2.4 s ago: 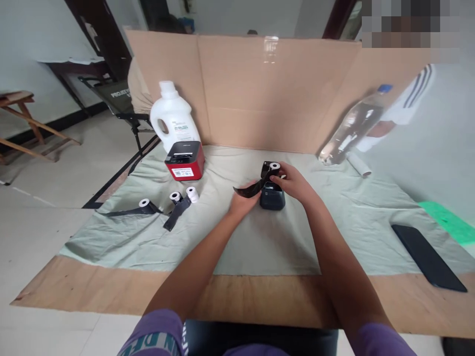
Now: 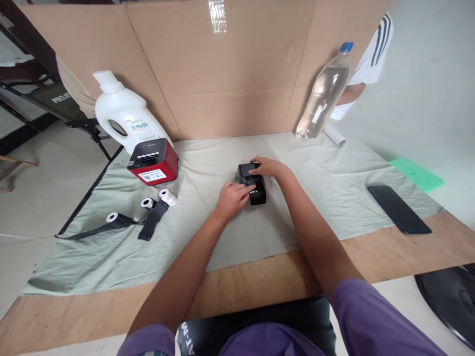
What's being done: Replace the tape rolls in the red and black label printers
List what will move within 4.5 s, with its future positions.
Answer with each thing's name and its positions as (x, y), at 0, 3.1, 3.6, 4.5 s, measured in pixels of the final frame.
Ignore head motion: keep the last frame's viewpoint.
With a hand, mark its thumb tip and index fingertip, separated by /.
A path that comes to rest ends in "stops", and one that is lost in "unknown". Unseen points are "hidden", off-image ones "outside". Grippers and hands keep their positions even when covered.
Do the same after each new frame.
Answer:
small black label printer: (253, 185) (329, 153) stops
red label printer with black lid: (153, 162) (227, 160) (251, 180) (252, 179)
left hand: (247, 192)/(255, 188) (208, 161)/(208, 148) (237, 185)/(229, 168) (236, 180)/(231, 191)
right hand: (250, 174)/(250, 164) (226, 183)/(245, 145) (250, 199)/(270, 168) (252, 198)/(267, 167)

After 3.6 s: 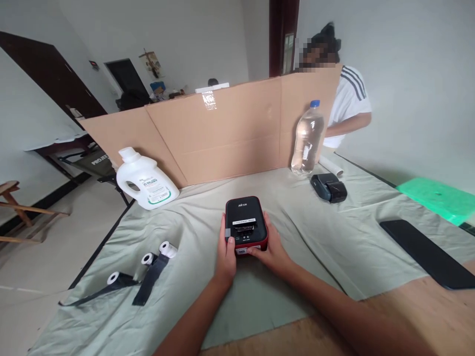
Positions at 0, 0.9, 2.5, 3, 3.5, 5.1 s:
red label printer with black lid: (246, 225) (243, 226) (227, 232) (228, 238) (227, 221) (238, 227)
thin black tape roll: hidden hidden (251, 212) (168, 210) (173, 219) (175, 222)
white roll with black tape tail: (168, 250) (168, 250) (168, 250) (168, 250) (168, 250) (230, 202)
left hand: (230, 234)/(223, 215) (228, 230)/(225, 240) (233, 231)/(230, 230) (228, 230)/(230, 224) (234, 232)/(232, 215) (225, 234)/(231, 219)
right hand: (246, 248)/(264, 211) (247, 247)/(260, 211) (243, 215)/(243, 215) (167, 216)/(173, 210) (176, 222)/(176, 208) (232, 213)/(228, 204)

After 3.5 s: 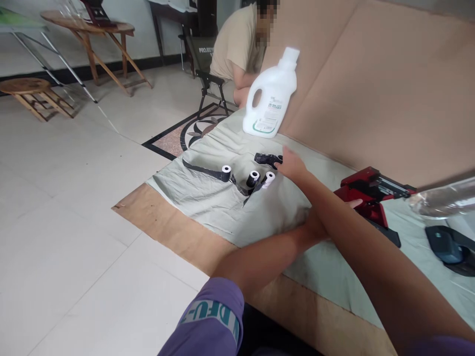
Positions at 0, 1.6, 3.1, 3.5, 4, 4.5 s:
red label printer with black lid: (369, 208) (398, 226) (396, 229) (397, 228) (394, 230) (378, 226)
thin black tape roll: (273, 159) (357, 179) stops
white roll with black tape tail: (269, 180) (428, 199) hidden hidden hidden hidden
left hand: (354, 218)/(359, 202) (352, 215)/(360, 206) (376, 232)/(378, 215) (362, 229)/(366, 208) (360, 225)/(365, 209) (328, 188)/(329, 176)
right hand: (278, 164)/(282, 151) (434, 214)/(416, 198) (391, 228)/(393, 208) (393, 227)/(389, 208) (394, 224)/(385, 209) (399, 231)/(384, 214)

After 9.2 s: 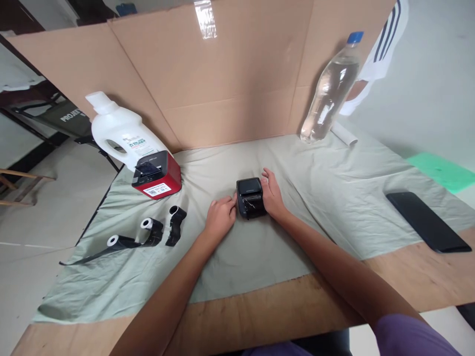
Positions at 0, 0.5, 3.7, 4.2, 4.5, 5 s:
small black label printer: (251, 198) (250, 198) (244, 184) (245, 190) (246, 195) (247, 196)
black tape roll with white end: (151, 227) (151, 227) (151, 227) (151, 227) (151, 227) (141, 240)
left hand: (231, 207)/(239, 196) (240, 203)/(239, 193) (237, 209)/(240, 206) unknown
right hand: (263, 177)/(262, 168) (271, 179)/(261, 181) (174, 192)/(175, 189) (181, 196)/(176, 192) (142, 215)/(144, 214) (127, 251)/(137, 243)

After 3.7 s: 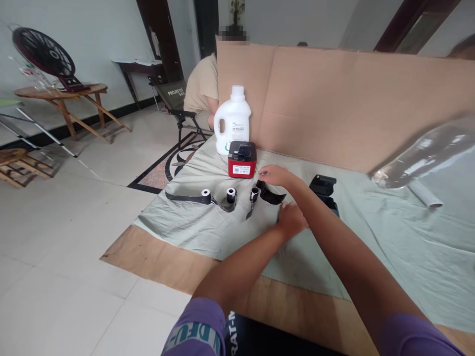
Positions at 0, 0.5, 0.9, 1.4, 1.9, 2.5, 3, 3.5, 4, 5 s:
small black label printer: (325, 197) (323, 202) (322, 206) (323, 208) (330, 211) (339, 214) stops
black tape roll with white end: (231, 196) (231, 196) (231, 196) (225, 203) (283, 196) (346, 191) (362, 185) (377, 184) (367, 184) (364, 188)
right hand: (260, 177)/(257, 176) (259, 183)/(254, 178) (236, 184)/(233, 184) (220, 206)/(226, 204) (281, 181)/(284, 196) (357, 182)/(340, 189) (378, 175)/(361, 186) (391, 174)/(374, 187) (371, 187)/(354, 186) (360, 186)/(344, 180)

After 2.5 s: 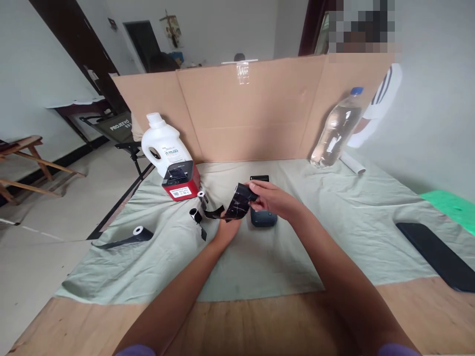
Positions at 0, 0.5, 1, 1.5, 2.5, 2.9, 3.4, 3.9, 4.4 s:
black tape roll with white end: (246, 194) (253, 185) (256, 183) (251, 185) (257, 187) (263, 193) (259, 198) (260, 200) hidden
right hand: (248, 184)/(245, 192) (259, 174)/(255, 185) (262, 171)/(260, 185) (252, 188)/(248, 188) (261, 184)/(254, 180) (263, 191)/(259, 189) (262, 197)/(257, 194) (261, 185)/(265, 173) (262, 199)/(258, 189)

